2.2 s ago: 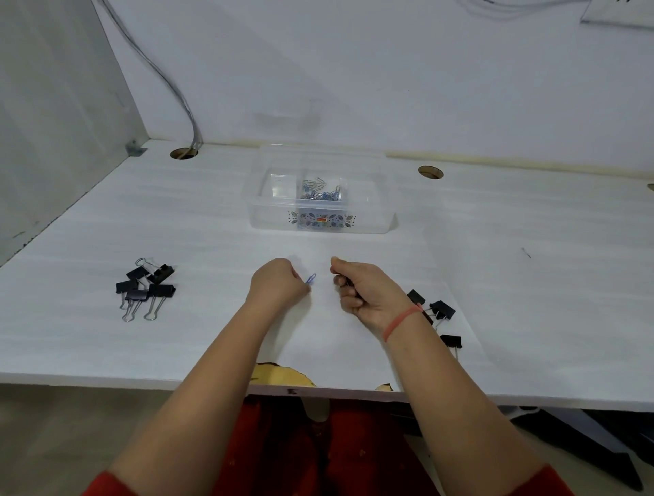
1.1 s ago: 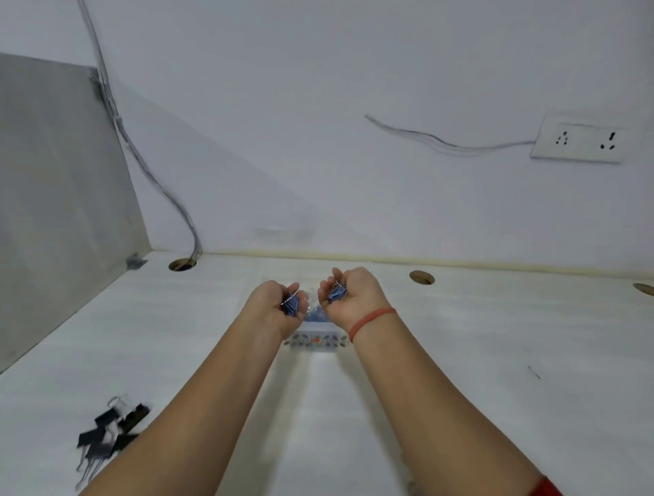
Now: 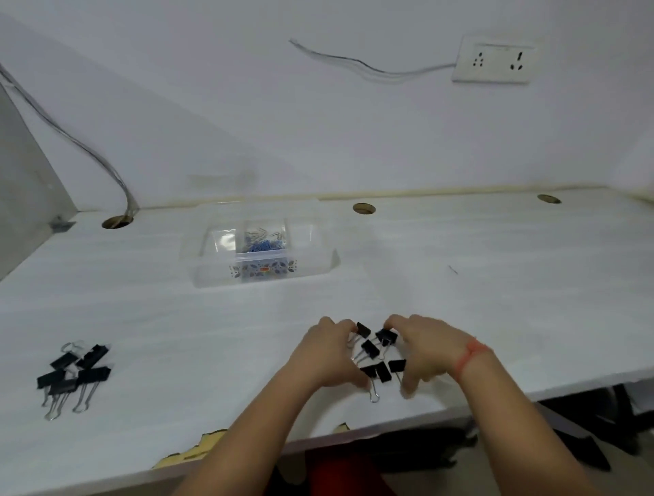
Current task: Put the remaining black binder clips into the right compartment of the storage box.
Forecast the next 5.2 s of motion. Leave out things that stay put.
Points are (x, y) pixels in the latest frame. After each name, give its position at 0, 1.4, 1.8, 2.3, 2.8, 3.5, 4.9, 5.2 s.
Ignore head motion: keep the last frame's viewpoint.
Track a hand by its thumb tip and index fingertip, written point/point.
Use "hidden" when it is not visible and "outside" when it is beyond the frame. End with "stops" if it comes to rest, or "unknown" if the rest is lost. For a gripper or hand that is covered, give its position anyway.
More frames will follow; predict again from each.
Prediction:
bunch of black binder clips: (378, 356) (299, 327) (295, 328) (299, 328) (294, 326) (265, 330) (307, 246) (307, 246)
left hand: (369, 381)/(359, 327) (296, 342)/(282, 333) (263, 322)/(269, 323) (285, 328)/(288, 315) (255, 321)/(263, 322) (237, 329)/(245, 316) (291, 202)/(304, 218) (292, 214)/(296, 213)
right hand: (406, 393)/(385, 336) (314, 328)/(305, 304) (337, 290)/(340, 301) (298, 345)/(304, 328) (323, 304)/(310, 317) (285, 329)/(295, 318) (311, 197)/(308, 212) (324, 212)/(320, 210)

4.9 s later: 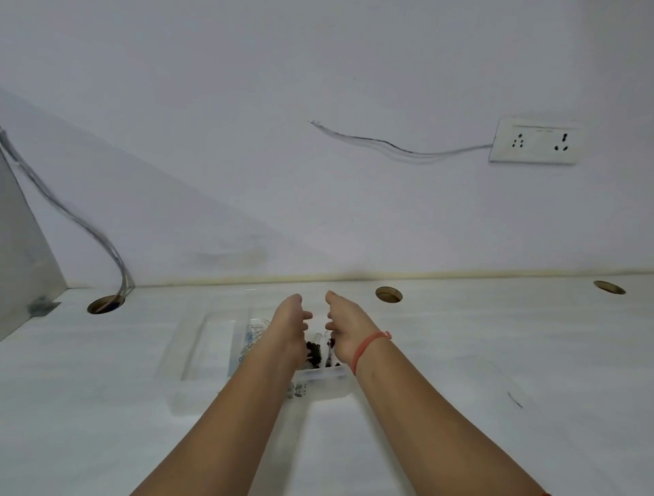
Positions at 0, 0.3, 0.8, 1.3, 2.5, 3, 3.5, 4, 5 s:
bunch of black binder clips: outside outside outside outside outside (323, 483) (336, 492) (307, 420) (329, 346)
left hand: (302, 301)/(316, 318) (301, 323)/(307, 321) outside outside outside outside (255, 479)/(250, 471) (262, 404)/(280, 410) (319, 345)/(332, 338)
right hand: (326, 296)/(321, 311) (341, 322)/(336, 317) outside outside outside (338, 447)/(315, 476) (333, 439)/(314, 484) (340, 414)/(330, 397) (373, 359)/(359, 353)

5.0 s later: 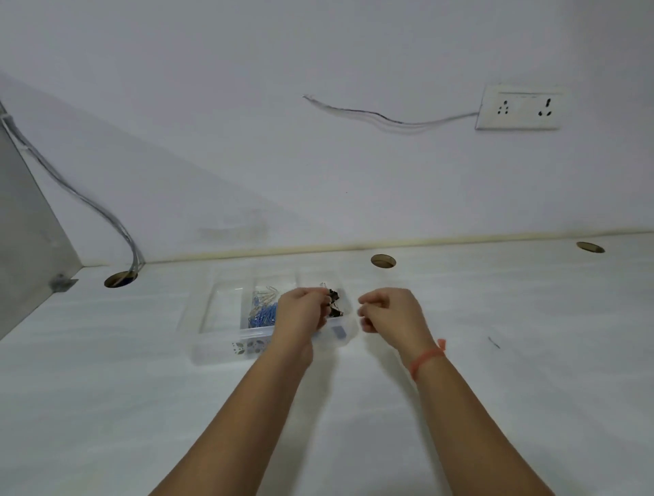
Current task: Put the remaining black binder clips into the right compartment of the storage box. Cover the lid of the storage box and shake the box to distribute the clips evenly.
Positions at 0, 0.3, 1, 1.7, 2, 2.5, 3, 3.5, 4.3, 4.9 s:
clear plastic lid: (485, 384) (485, 384) (462, 389) (388, 376) (341, 359) (282, 353) (269, 285) (279, 331) (299, 386) (299, 386)
clear plastic storage box: (268, 315) (268, 315) (268, 315) (268, 315) (268, 315) (268, 315) (268, 315) (268, 315) (300, 415) (300, 414)
left hand: (320, 300)/(331, 293) (393, 370)/(404, 373) (376, 425)/(393, 424) (343, 430)/(345, 411) (245, 440)/(239, 425) (157, 416)/(169, 403) (165, 345)/(178, 315) (136, 408)/(147, 424) (131, 471)/(143, 478) (144, 424)/(160, 446)
right hand: (368, 310)/(356, 305) outside/(473, 401) outside (647, 447)/(589, 440) (469, 358)/(468, 306) (377, 403)/(383, 355) (344, 310)/(348, 293) (369, 368)/(381, 351) (401, 436)/(427, 406) (417, 384)/(420, 421)

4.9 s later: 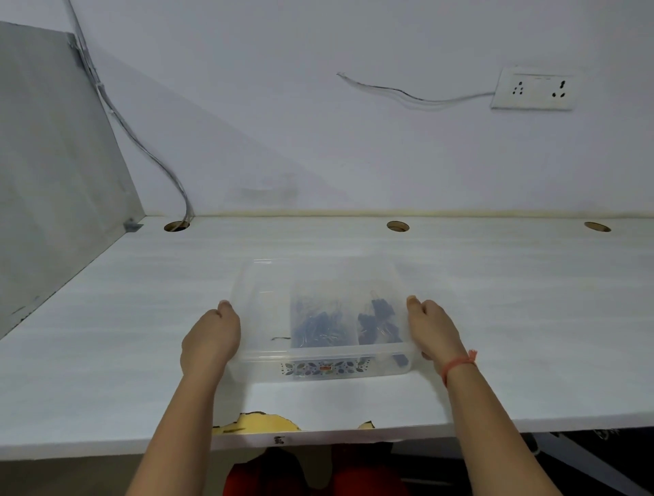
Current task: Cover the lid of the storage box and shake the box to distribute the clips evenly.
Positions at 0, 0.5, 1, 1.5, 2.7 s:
clear plastic lid: (321, 307) (321, 310) (323, 314) (324, 306) (314, 225)
clear plastic storage box: (321, 329) (322, 336) (325, 341) (325, 330) (314, 251)
left hand: (217, 302)/(223, 325) (237, 262)/(225, 283) (239, 265)/(235, 286) (282, 372)/(248, 302) (280, 267)/(262, 238)
right hand: (412, 295)/(413, 321) (399, 255)/(399, 275) (394, 255)/(391, 275) (379, 363)/(402, 302) (345, 259)/(357, 241)

